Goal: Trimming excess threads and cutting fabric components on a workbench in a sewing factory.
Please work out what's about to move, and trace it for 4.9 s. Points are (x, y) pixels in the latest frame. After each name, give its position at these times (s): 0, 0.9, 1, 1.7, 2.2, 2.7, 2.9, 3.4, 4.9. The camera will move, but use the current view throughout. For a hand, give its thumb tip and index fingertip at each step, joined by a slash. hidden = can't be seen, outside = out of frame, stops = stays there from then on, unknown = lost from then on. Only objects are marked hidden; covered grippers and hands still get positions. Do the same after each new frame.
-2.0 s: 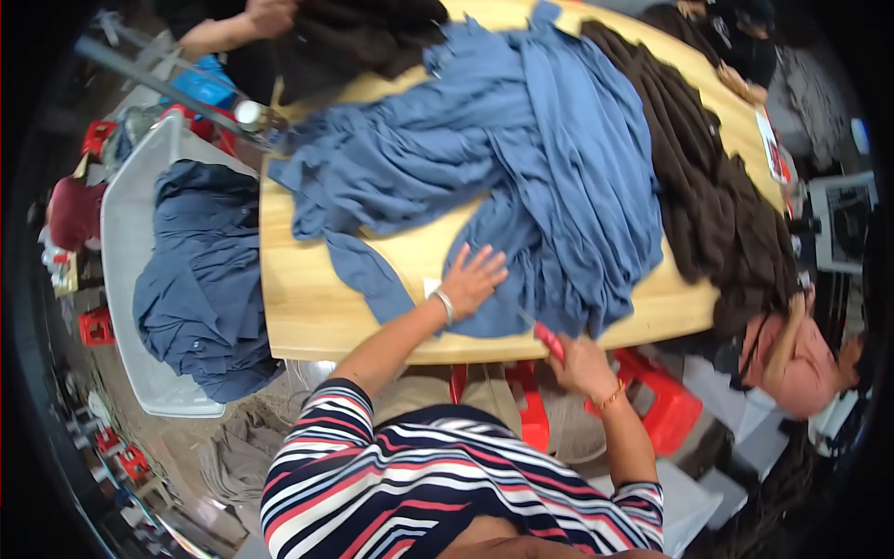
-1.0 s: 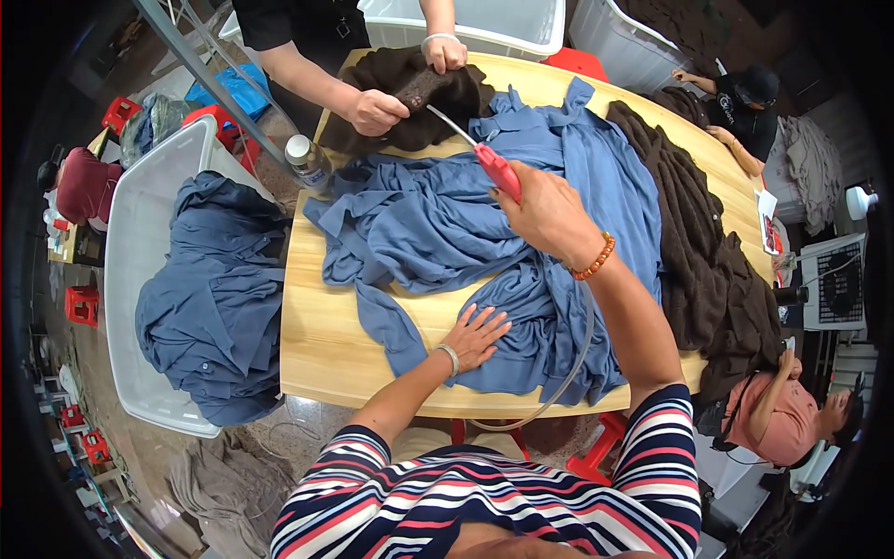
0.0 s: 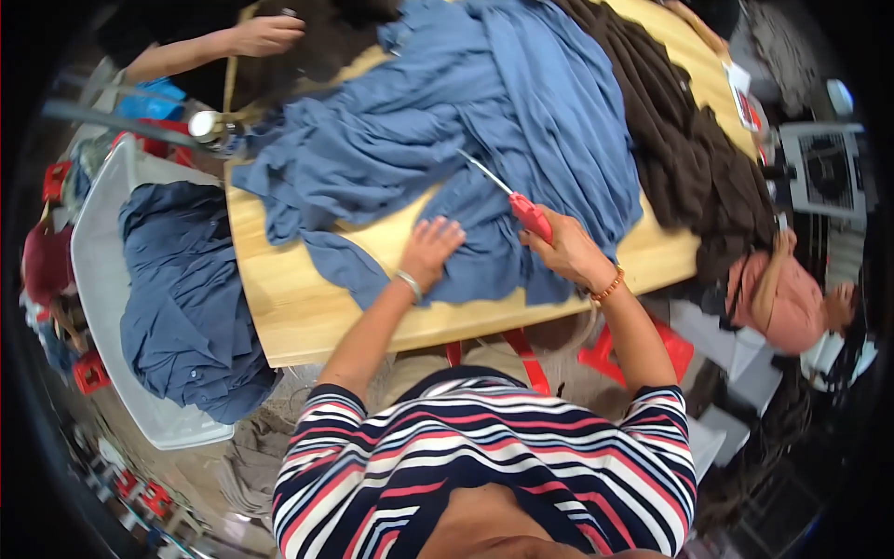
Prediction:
red-handled air gun with metal nozzle: (521, 208) (557, 267) (555, 275) (539, 284) (549, 286) (560, 268) (621, 246) (640, 282) (607, 275)
blue button-up shirt: (468, 224) (448, 207) (443, 209) (449, 211) (459, 213) (462, 199) (409, 165) (401, 153) (396, 153)
blue button-up shirt: (559, 119) (559, 119) (559, 119) (559, 119) (559, 119) (559, 119) (559, 119) (559, 119) (539, 128)
left hand: (443, 251)/(463, 233) (468, 268)/(478, 263) (471, 269)/(481, 263) (467, 279)/(494, 262) (480, 264)/(489, 240) (469, 255)/(476, 241) (365, 195)/(366, 192) (375, 191)/(373, 188) (554, 200)/(539, 189)
right hand: (526, 235)/(529, 222) (563, 285)/(558, 262) (563, 290)/(558, 269) (555, 298)/(557, 288) (561, 303)/(559, 287) (567, 295)/(571, 277) (606, 267)/(621, 250) (625, 296)/(633, 290) (614, 295)/(617, 280)

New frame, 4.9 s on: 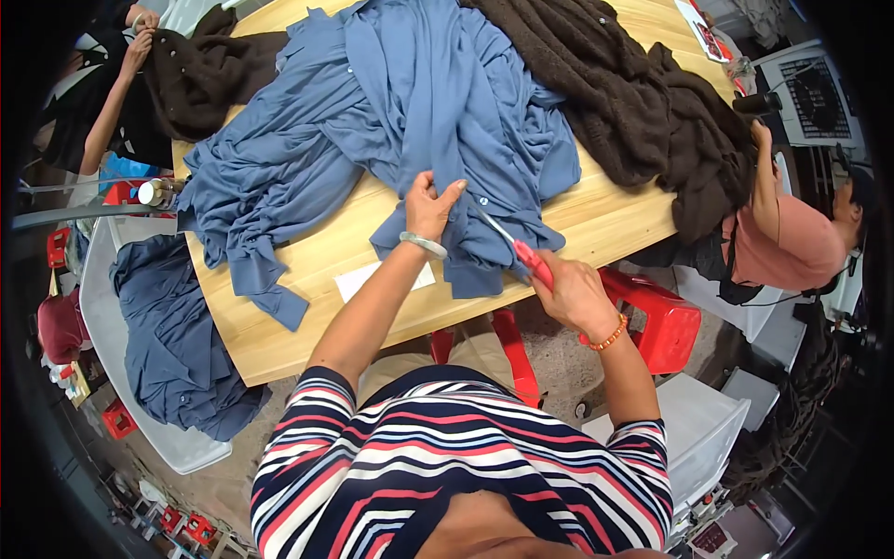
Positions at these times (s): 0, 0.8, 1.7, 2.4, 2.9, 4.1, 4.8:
red-handled air gun with metal nozzle: (524, 253) (549, 223) (498, 233) (512, 240) (559, 198) (584, 280) (587, 296)
blue button-up shirt: (426, 112) (430, 101) (422, 108) (420, 95) (277, 83) (336, 77) (336, 77)
blue button-up shirt: hidden hidden hidden hidden (442, 140) (447, 145) (455, 156)
left hand: (459, 181)/(445, 174) (457, 146)/(459, 147) (428, 180)/(418, 182) (433, 188)/(430, 195) (162, 165)/(167, 153) (489, 227)/(506, 217) (513, 255)/(523, 250)
right hand: (535, 275)/(538, 256) (555, 248)/(553, 222) (524, 245)/(524, 228) (525, 260)/(527, 249) (558, 226)/(557, 208) (601, 304)/(601, 286) (607, 313)/(608, 301)

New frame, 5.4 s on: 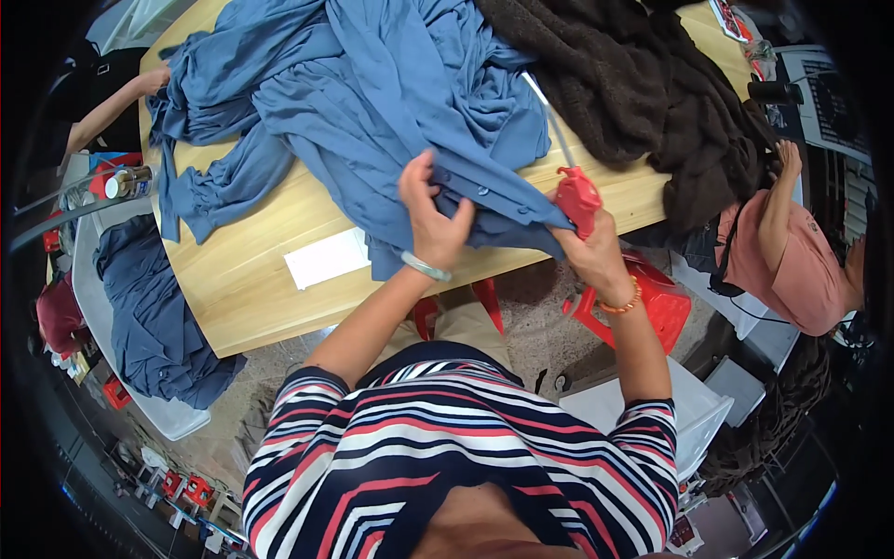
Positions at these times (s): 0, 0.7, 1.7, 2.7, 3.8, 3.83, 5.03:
red-handled air gun with metal nozzle: (576, 189) (528, 207) (417, 252) (520, 216) (353, 143) (348, 144) (424, 221)
blue button-up shirt: (412, 126) (392, 135) (340, 139) (280, 152) (231, 119) (231, 119) (245, 108)
blue button-up shirt: hidden (289, 130) (289, 130) (289, 130) (361, 144) (357, 148) (356, 157)
left hand: (469, 194)/(442, 156) (387, 249)/(383, 224) (374, 220)/(354, 205) (191, 207)/(191, 192) (381, 228)/(385, 206) (383, 230)/(386, 208) (217, 125)/(205, 100)
right hand: (549, 223)/(547, 201) (523, 233)/(532, 216) (441, 267)/(448, 256) (523, 245)/(527, 233) (356, 177)/(370, 149) (352, 179)/(364, 150) (436, 232)/(426, 216)

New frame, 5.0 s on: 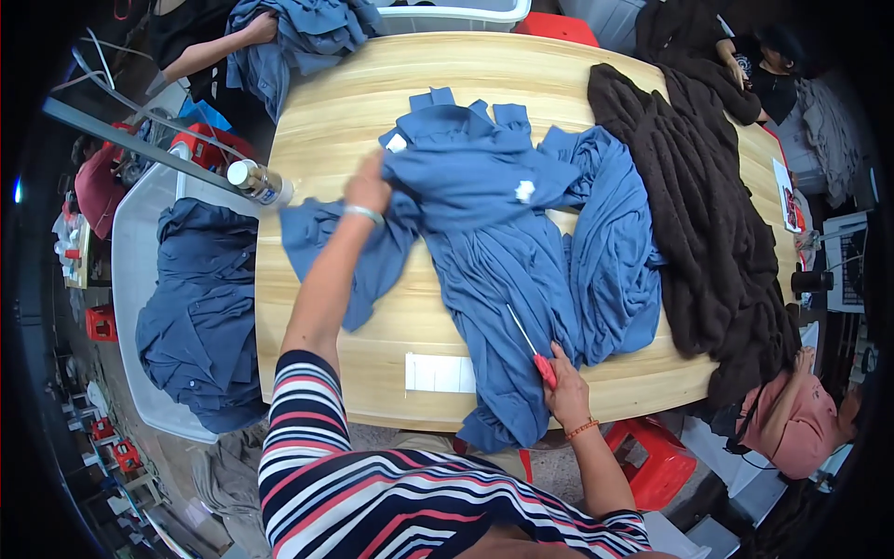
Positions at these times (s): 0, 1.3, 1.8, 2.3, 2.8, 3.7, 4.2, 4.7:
red-handled air gun with metal nozzle: (542, 365) (571, 361) (537, 335) (658, 269) (651, 285) (598, 308) (609, 373) (568, 413)
blue button-up shirt: (426, 189) (337, 210) stops
blue button-up shirt: (503, 286) (514, 301) (514, 280) (557, 291) (565, 283) (530, 294) (521, 300) (513, 274)
left hand: (379, 181)/(379, 149) (517, 201)/(491, 164) (503, 401)/(490, 388) (548, 420)/(548, 398) (590, 384)/(566, 348) (517, 409)/(509, 377) (506, 351)/(498, 349) (498, 345)/(491, 341)
right hand: (549, 377)/(546, 361) (560, 376)/(565, 356) (527, 372)/(549, 342) (634, 293)/(641, 274) (637, 313)/(640, 297) (595, 335)/(599, 318) (607, 392)/(613, 375) (589, 423)/(596, 410)

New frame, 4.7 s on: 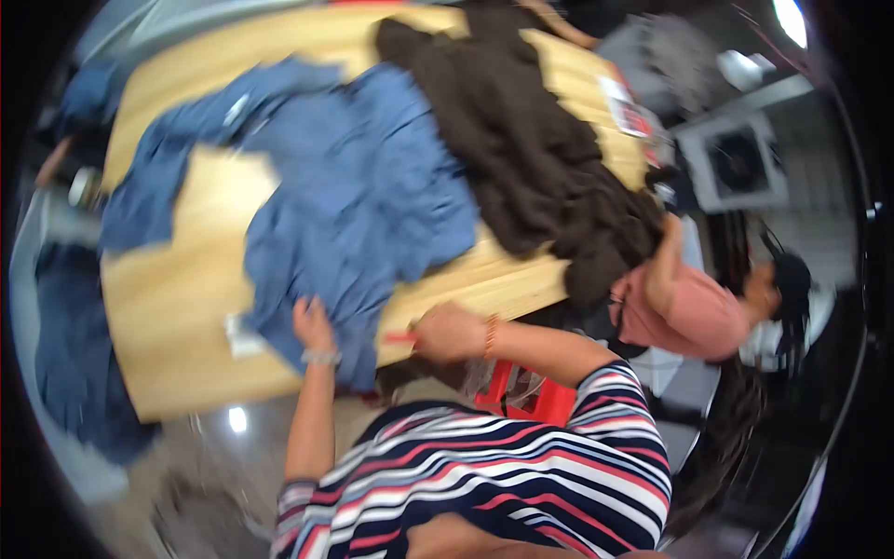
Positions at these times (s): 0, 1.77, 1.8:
red-handled air gun with metal nozzle: (397, 338) (357, 293) (363, 294)
blue button-up shirt: (324, 224) (322, 242) (320, 242)
left hand: (321, 294)/(316, 293) (303, 279)/(303, 282) (303, 279)/(303, 282)
right hand: (422, 344)/(427, 330) (373, 305)/(381, 287) (380, 308)/(387, 290)

